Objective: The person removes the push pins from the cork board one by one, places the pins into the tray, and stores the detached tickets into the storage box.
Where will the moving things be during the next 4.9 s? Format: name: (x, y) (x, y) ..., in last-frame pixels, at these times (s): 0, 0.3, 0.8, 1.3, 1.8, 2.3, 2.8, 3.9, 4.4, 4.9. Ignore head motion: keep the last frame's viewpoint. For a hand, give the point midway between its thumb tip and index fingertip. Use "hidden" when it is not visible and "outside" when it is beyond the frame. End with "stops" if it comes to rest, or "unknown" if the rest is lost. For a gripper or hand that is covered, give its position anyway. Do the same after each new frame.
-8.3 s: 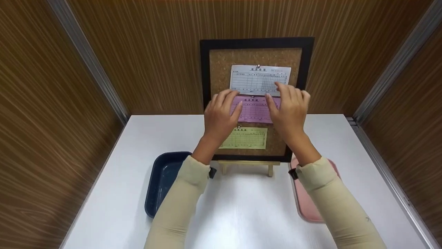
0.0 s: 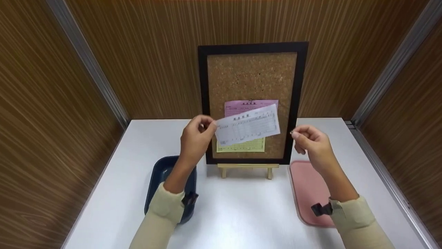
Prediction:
white paper ticket: (248, 125) (227, 138) (195, 154) (175, 174) (174, 186) (179, 192) (175, 184) stops
metal push pin: (291, 133) (297, 147) (311, 166) (311, 176) (313, 183) hidden hidden hidden hidden hidden
left hand: (218, 122) (202, 140) (180, 159) (164, 178) (164, 189) (166, 195) (172, 186) (215, 142) (227, 125) (230, 111)
right hand: (297, 134) (303, 148) (314, 166) (315, 176) (317, 181) (319, 190) (315, 180) (285, 141) (274, 124) (266, 111)

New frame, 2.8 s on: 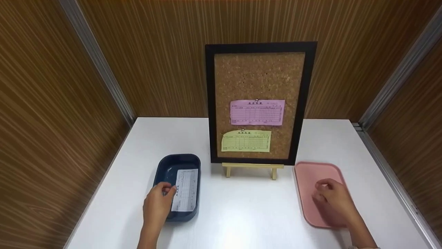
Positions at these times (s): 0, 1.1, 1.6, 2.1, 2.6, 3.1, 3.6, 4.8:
left hand: (177, 184) (221, 141) (233, 124) (236, 110) (236, 102) stops
right hand: (320, 182) (291, 141) (280, 124) (273, 111) (264, 103) (261, 101) stops

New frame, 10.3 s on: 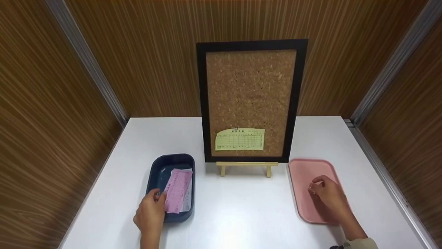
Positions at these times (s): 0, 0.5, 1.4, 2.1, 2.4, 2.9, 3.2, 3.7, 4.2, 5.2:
left hand: (165, 190) (175, 177) (209, 154) (225, 143) (227, 137) (227, 133) stops
right hand: (315, 181) (309, 172) (286, 156) (261, 141) (252, 136) (244, 130) (241, 129) stops

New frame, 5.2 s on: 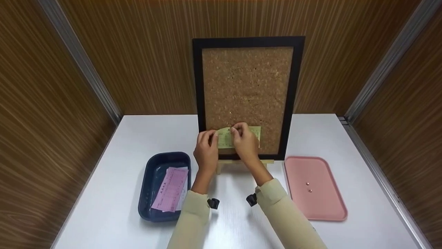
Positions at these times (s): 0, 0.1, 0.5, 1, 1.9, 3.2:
yellow paper ticket: (233, 138) (233, 138) (234, 138) (235, 138) (230, 138) (166, 171)
metal push pin: (231, 127) (232, 128) (232, 130) (234, 131) (266, 143) (310, 178)
left hand: (220, 131) (220, 131) (220, 131) (220, 131) (213, 137) (153, 174)
right hand: (237, 127) (237, 127) (237, 129) (238, 130) (271, 143) (313, 177)

